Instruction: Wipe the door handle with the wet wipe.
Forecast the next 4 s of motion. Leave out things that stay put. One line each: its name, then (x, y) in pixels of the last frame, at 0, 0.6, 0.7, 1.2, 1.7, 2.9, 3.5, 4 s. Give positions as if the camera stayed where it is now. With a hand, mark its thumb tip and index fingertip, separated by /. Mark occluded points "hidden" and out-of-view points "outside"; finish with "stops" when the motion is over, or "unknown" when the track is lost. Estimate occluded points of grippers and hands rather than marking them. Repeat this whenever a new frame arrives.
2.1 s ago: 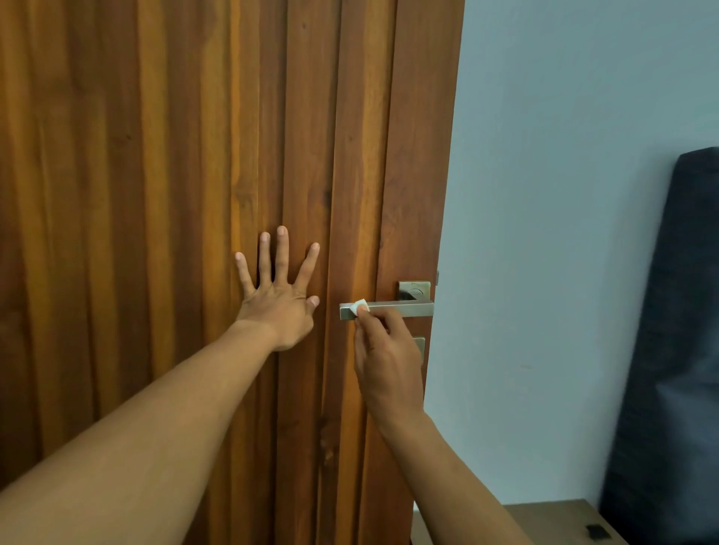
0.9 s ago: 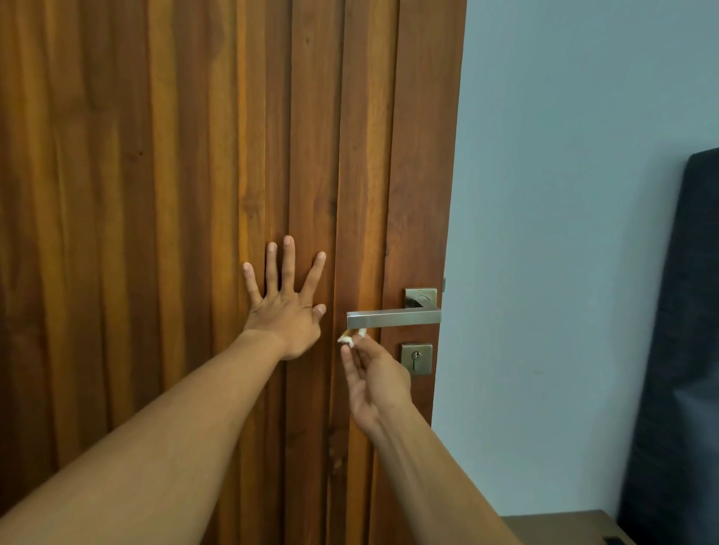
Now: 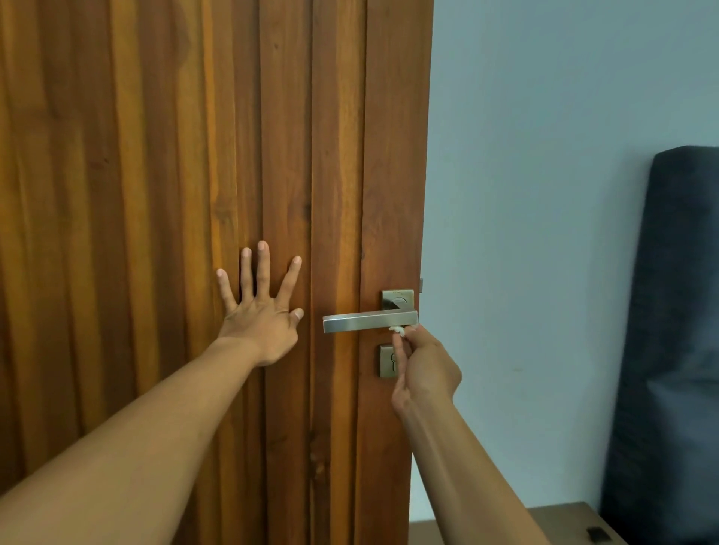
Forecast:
small white wet wipe: (398, 330) (411, 313) (409, 309) (387, 292) (385, 302) (403, 298) hidden hidden
right hand: (405, 331)/(409, 327) (416, 314)/(406, 304) (416, 310)/(406, 303) (397, 285)/(385, 282) (390, 301)/(380, 298) (408, 307)/(404, 295) (412, 323)/(409, 313) (406, 334)/(403, 323)

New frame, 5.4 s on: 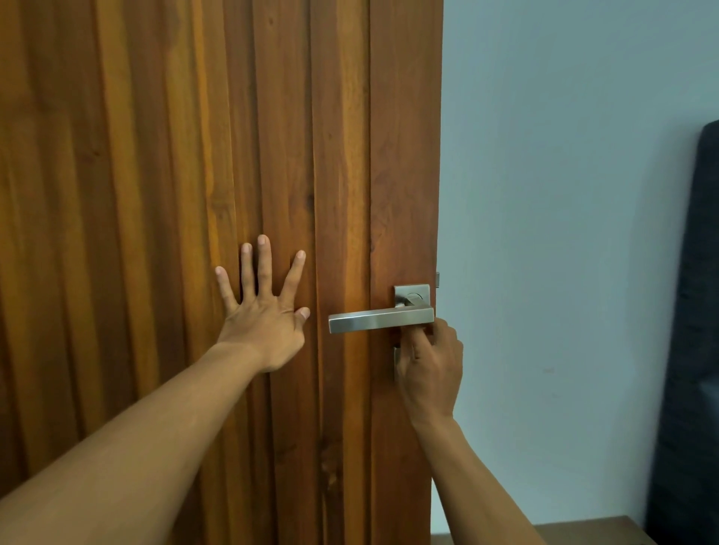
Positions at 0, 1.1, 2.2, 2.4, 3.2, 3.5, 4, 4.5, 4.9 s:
small white wet wipe: hidden (408, 287) (430, 284) (433, 296) (388, 326) (413, 328) (429, 284) (392, 292) (392, 293)
right hand: (400, 336)/(406, 320) (420, 287)/(408, 281) (434, 284)/(428, 283) (438, 302)/(429, 298) (391, 327)/(394, 324) (423, 325)/(430, 320) (435, 288)/(428, 281) (402, 285)/(388, 289) (391, 296)/(391, 304)

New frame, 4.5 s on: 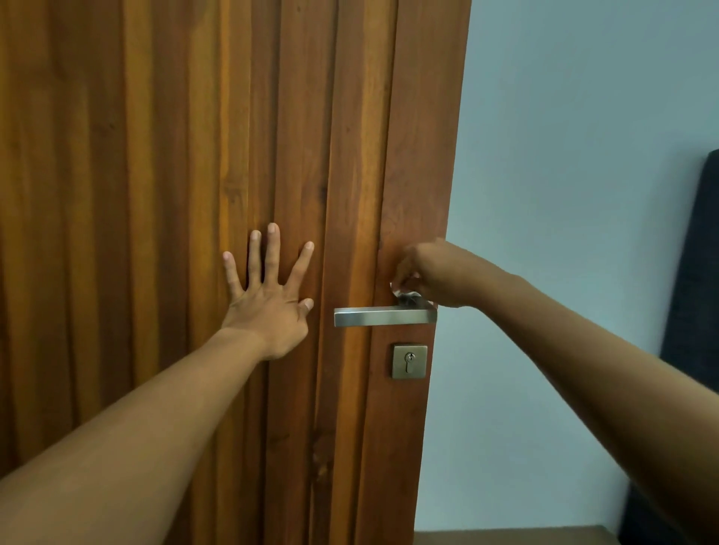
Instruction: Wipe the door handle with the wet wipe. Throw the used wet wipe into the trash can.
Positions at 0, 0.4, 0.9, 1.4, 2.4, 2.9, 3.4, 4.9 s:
small white wet wipe: (395, 290) (396, 291) (396, 291) (414, 283) (401, 292) (306, 314) (286, 274) outside
left hand: (310, 299)/(304, 238) (308, 297)/(301, 237) (307, 298)/(301, 238) (308, 298)/(302, 238) (309, 299)/(302, 239) (264, 307)/(290, 243) (259, 288)/(277, 268) outside
right hand: (406, 283)/(392, 287) (395, 293)/(394, 301) (407, 292)/(394, 286) (424, 280)/(415, 279) (411, 299)/(408, 300) (313, 305)/(311, 302) (293, 263)/(286, 266) outside

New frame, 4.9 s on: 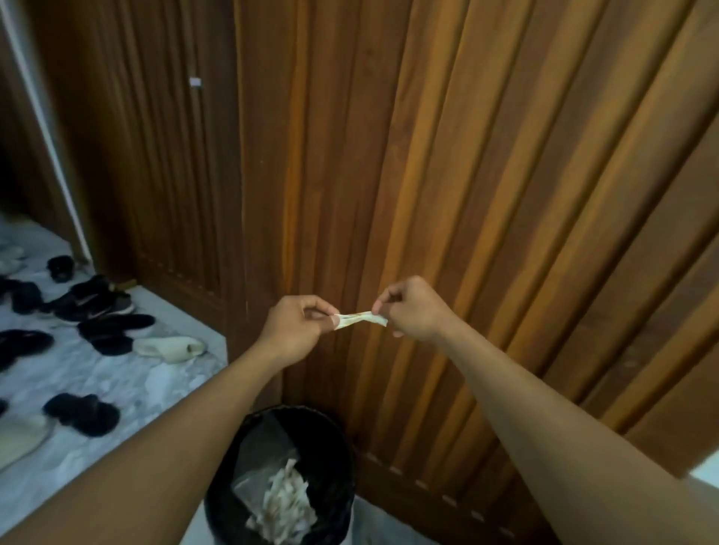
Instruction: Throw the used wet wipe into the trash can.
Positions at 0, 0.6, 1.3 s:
small white wet wipe: (361, 319) (287, 434) (282, 481)
left hand: (339, 322)/(338, 321) (266, 448)/(279, 444) (266, 500)/(277, 482)
right hand: (389, 309)/(376, 319) (309, 431)/(300, 437) (307, 481)/(297, 481)

